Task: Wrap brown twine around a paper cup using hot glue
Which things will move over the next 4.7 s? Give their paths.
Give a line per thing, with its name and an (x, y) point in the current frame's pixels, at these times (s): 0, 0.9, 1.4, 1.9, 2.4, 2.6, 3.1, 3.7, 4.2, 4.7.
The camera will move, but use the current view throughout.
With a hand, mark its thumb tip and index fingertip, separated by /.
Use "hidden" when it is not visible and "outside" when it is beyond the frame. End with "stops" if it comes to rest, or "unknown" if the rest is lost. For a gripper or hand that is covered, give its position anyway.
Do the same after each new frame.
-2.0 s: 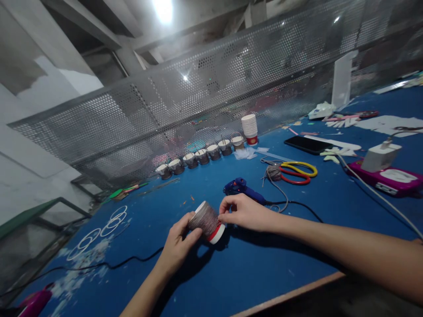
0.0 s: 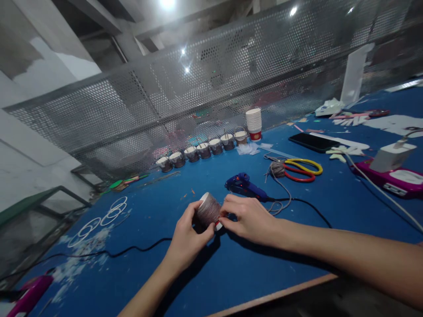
twine-wrapped paper cup: (209, 210) (189, 197) (192, 198) (190, 199) (189, 202) (189, 202) (190, 203) (190, 202) (190, 202) (194, 202)
blue hot glue gun: (244, 184) (243, 182) (238, 182) (228, 186) (225, 198) (224, 201) (223, 203) (224, 205) (231, 192) (227, 216)
brown twine strand: (290, 198) (241, 229) stops
left hand: (211, 222)/(208, 206) (193, 206)/(178, 196) (195, 207)/(184, 197) (195, 207)/(186, 197) (195, 207)/(186, 197) (195, 207)/(187, 197) (197, 208)/(188, 198) (196, 208)/(188, 198) (194, 209)/(186, 198) (197, 212)/(190, 200)
right hand: (223, 217)/(223, 220) (239, 174)/(243, 173) (237, 175)/(239, 187) (232, 198)/(231, 195) (232, 207)/(234, 210) (232, 209)/(234, 214) (232, 211)/(230, 214) (231, 212)/(230, 215) (227, 208)/(234, 209) (228, 224)/(229, 225)

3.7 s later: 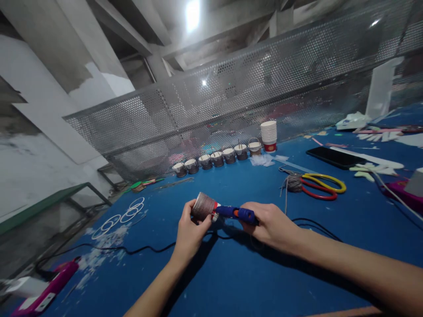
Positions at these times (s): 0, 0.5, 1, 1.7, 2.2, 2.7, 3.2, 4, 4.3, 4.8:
blue hot glue gun: (238, 214) (247, 201) (240, 225) (242, 223) (241, 223) (240, 227) (242, 216) (246, 205) (244, 210) (243, 215)
left hand: (210, 214)/(203, 204) (208, 215)/(201, 203) (211, 218)/(204, 205) (211, 218)/(205, 206) (209, 218)/(204, 206) (210, 218)/(205, 207) (209, 219)/(205, 207) (209, 223)/(204, 209) stops
right hand: (245, 222)/(244, 224) (242, 217)/(249, 218) (241, 234)/(242, 235) (243, 231)/(245, 234) (241, 228)/(247, 234) (240, 235)/(246, 239) (239, 222)/(250, 228) (242, 217)/(248, 224) (241, 221)/(248, 228) (240, 226)/(248, 231)

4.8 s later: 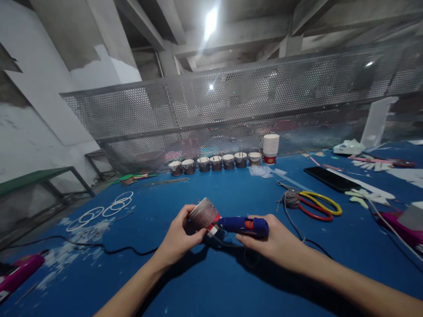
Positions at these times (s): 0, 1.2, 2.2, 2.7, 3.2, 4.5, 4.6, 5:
blue hot glue gun: (244, 226) (250, 200) (256, 205) stops
brown twine strand: (251, 256) (251, 256) (289, 243) (288, 242) (287, 241) (292, 243) stops
left hand: (207, 229)/(202, 215) (204, 224)/(201, 210) (209, 229)/(205, 216) (210, 232)/(207, 217) (210, 234)/(207, 219) (208, 232)/(204, 219) (208, 232)/(205, 219) (201, 226)/(199, 225)
right hand: (238, 237)/(246, 244) (247, 198)/(252, 196) (217, 225)/(215, 228) (219, 225)/(218, 226) stops

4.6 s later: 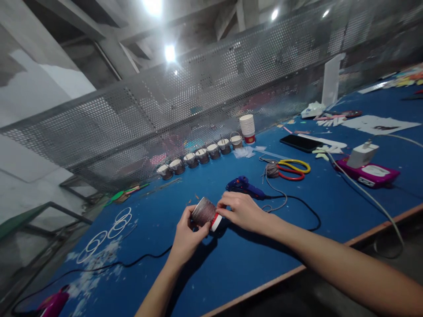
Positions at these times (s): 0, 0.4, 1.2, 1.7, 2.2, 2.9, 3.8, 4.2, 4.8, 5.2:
twine-wrapped paper cup: (206, 213) (206, 214) (207, 210) (206, 210) (206, 211) (199, 209) (191, 206) (195, 205) (199, 205) (199, 206)
blue hot glue gun: (243, 186) (243, 186) (243, 186) (243, 186) (243, 186) (243, 186) (238, 186) (234, 196) (227, 219) (228, 220)
brown twine strand: (272, 209) (272, 208) (269, 208) (269, 208) (269, 208) (266, 205) (232, 225) stops
left hand: (209, 222)/(203, 212) (201, 219)/(200, 219) (199, 216)/(200, 203) (206, 220)/(201, 203) (210, 220)/(203, 205) (202, 217)/(192, 205) (193, 215)/(181, 205) (197, 214)/(186, 204) (200, 214)/(192, 204) (201, 215)/(192, 204)
right hand: (218, 210)/(218, 211) (217, 213)/(216, 214) (214, 213)/(213, 209) (219, 215)/(217, 216) (217, 212)/(216, 215) (214, 222)/(213, 225) (238, 193)/(239, 192) (236, 205)/(234, 200) (226, 225)/(232, 224) (228, 224)/(234, 223)

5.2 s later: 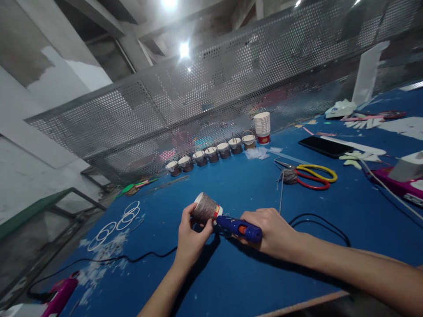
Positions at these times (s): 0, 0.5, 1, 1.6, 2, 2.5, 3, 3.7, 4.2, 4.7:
blue hot glue gun: (238, 228) (243, 218) (245, 214) (244, 217) (246, 214) (249, 208) (245, 219) (252, 202) (253, 188) (253, 194)
right hand: (238, 233)/(244, 232) (239, 225)/(250, 228) (239, 222)/(251, 226) (238, 225)/(250, 227) (241, 221)/(253, 227) (242, 218)/(255, 225) (238, 228)/(251, 232) (243, 212)/(242, 218) (244, 193)/(253, 204) (250, 185)/(253, 177)

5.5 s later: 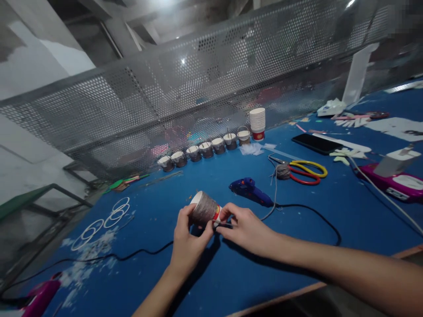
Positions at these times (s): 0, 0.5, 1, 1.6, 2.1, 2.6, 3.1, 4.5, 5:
twine-wrapped paper cup: (206, 209) (210, 214) (211, 216) (211, 216) (212, 216) (210, 216) (210, 217) (211, 208) (213, 209)
left hand: (207, 221)/(198, 207) (213, 224)/(207, 209) (213, 224)/(207, 210) (214, 224)/(206, 210) (214, 224)/(207, 211) (215, 223)/(205, 214) (214, 224)/(203, 214) (210, 219)/(206, 205) (215, 220)/(209, 203)
right hand: (218, 231)/(222, 226) (222, 219)/(222, 224) (223, 219)/(225, 223) (224, 217)/(225, 223) (224, 219)/(226, 222) (224, 218)/(226, 223) (225, 218)/(228, 222) (226, 217)/(220, 211) (226, 216)/(226, 223)

